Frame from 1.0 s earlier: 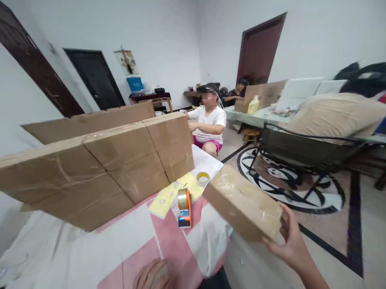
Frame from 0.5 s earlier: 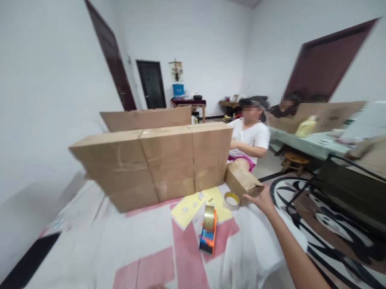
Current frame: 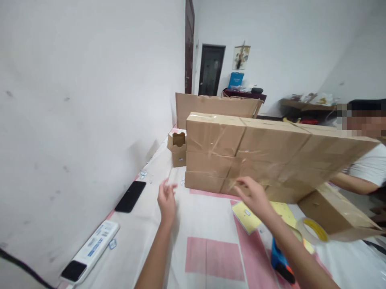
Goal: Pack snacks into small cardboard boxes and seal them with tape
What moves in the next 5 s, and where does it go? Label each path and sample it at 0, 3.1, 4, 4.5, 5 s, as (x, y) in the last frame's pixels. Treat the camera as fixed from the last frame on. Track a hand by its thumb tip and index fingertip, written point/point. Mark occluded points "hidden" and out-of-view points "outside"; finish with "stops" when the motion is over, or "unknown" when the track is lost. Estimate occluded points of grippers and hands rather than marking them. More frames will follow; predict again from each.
small cardboard box with taped flaps: (178, 149) (236, 287) outside (252, 271) (245, 270)
blue and yellow snack bag: hidden (295, 288) (243, 287) hidden hidden
left hand: (171, 183)/(167, 177) (189, 266)/(186, 248) (210, 249)/(208, 246) unknown
right hand: (236, 187)/(236, 183) outside outside/(283, 288) outside/(277, 284) (276, 274)/(279, 276)

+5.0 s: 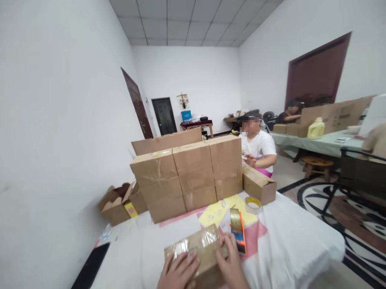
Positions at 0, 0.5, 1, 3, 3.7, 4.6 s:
small cardboard box with taped flaps: (196, 257) (199, 253) (197, 249) (197, 257) stops
orange and blue tape dispenser: (238, 230) (234, 230) (237, 234) (239, 241) (240, 241) (248, 238)
right hand: (219, 247)/(222, 247) (232, 224)/(233, 225) (236, 229)/(236, 227) (244, 231)/(240, 231) (255, 234)/(249, 244) (265, 228)/(257, 236)

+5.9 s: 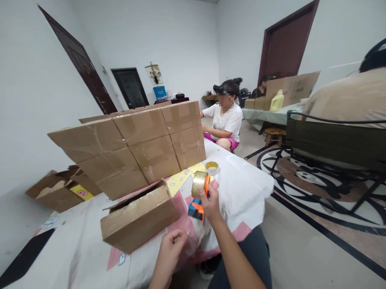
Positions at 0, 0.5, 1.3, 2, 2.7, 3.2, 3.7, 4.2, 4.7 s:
orange and blue tape dispenser: (199, 196) (198, 198) (193, 202) (193, 205) (193, 205) (195, 203) (193, 203) (193, 203) (193, 207)
left hand: (190, 232)/(185, 245) (188, 231)/(183, 245) (185, 227)/(179, 244) (185, 228)/(178, 244) (185, 228)/(179, 245) (188, 228)/(182, 245) (192, 229)/(184, 216) (191, 232)/(188, 242) (191, 233)/(189, 248)
right hand: (200, 188)/(202, 195) (199, 189)/(197, 192) (196, 190)/(195, 197) (198, 190)/(196, 197) (197, 191)/(194, 197) (199, 189)/(197, 194) (197, 190)/(196, 197) stops

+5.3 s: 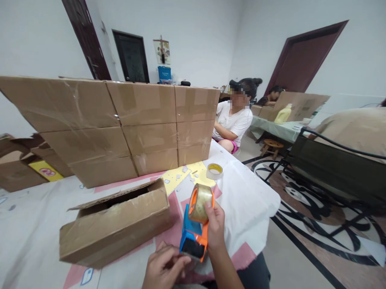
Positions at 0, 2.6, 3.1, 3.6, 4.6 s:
small cardboard box with taped flaps: (116, 225) (116, 225) (116, 225) (116, 225) (129, 224)
orange and blue tape dispenser: (197, 222) (195, 224) (201, 210) (207, 199) (207, 199)
strip of clear tape: hidden hidden hidden (170, 233) (115, 185)

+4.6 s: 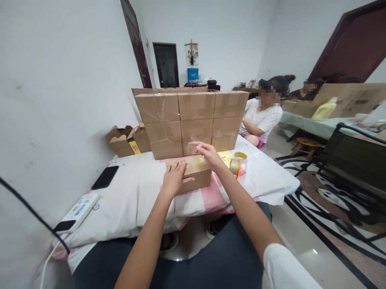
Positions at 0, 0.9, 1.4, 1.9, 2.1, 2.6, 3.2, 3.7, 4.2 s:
strip of clear tape: (191, 149) (195, 162) (190, 138) hidden hidden hidden (195, 164) (194, 168) (190, 171)
left hand: (192, 176)/(186, 161) (192, 177)/(190, 163) (190, 175)/(188, 161) (189, 175)/(186, 159) (189, 175)/(188, 164) (189, 176)/(188, 165) (194, 177)/(196, 167) (194, 184)/(201, 176) (200, 196)/(197, 182)
right hand: (196, 150)/(193, 156) (198, 165)/(198, 164) (192, 139)/(189, 144) (193, 165)/(196, 163) (190, 164)/(197, 162) (192, 165)/(198, 163) (199, 168)/(206, 159) (202, 192)/(210, 162) (200, 187)/(212, 164)

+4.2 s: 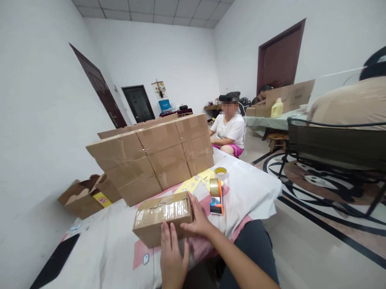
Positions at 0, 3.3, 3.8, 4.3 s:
small cardboard box with taped flaps: (163, 218) hidden hidden (248, 161)
left hand: (183, 240)/(173, 225) (126, 193)/(160, 172) (117, 184)/(147, 169) (127, 172)/(128, 171)

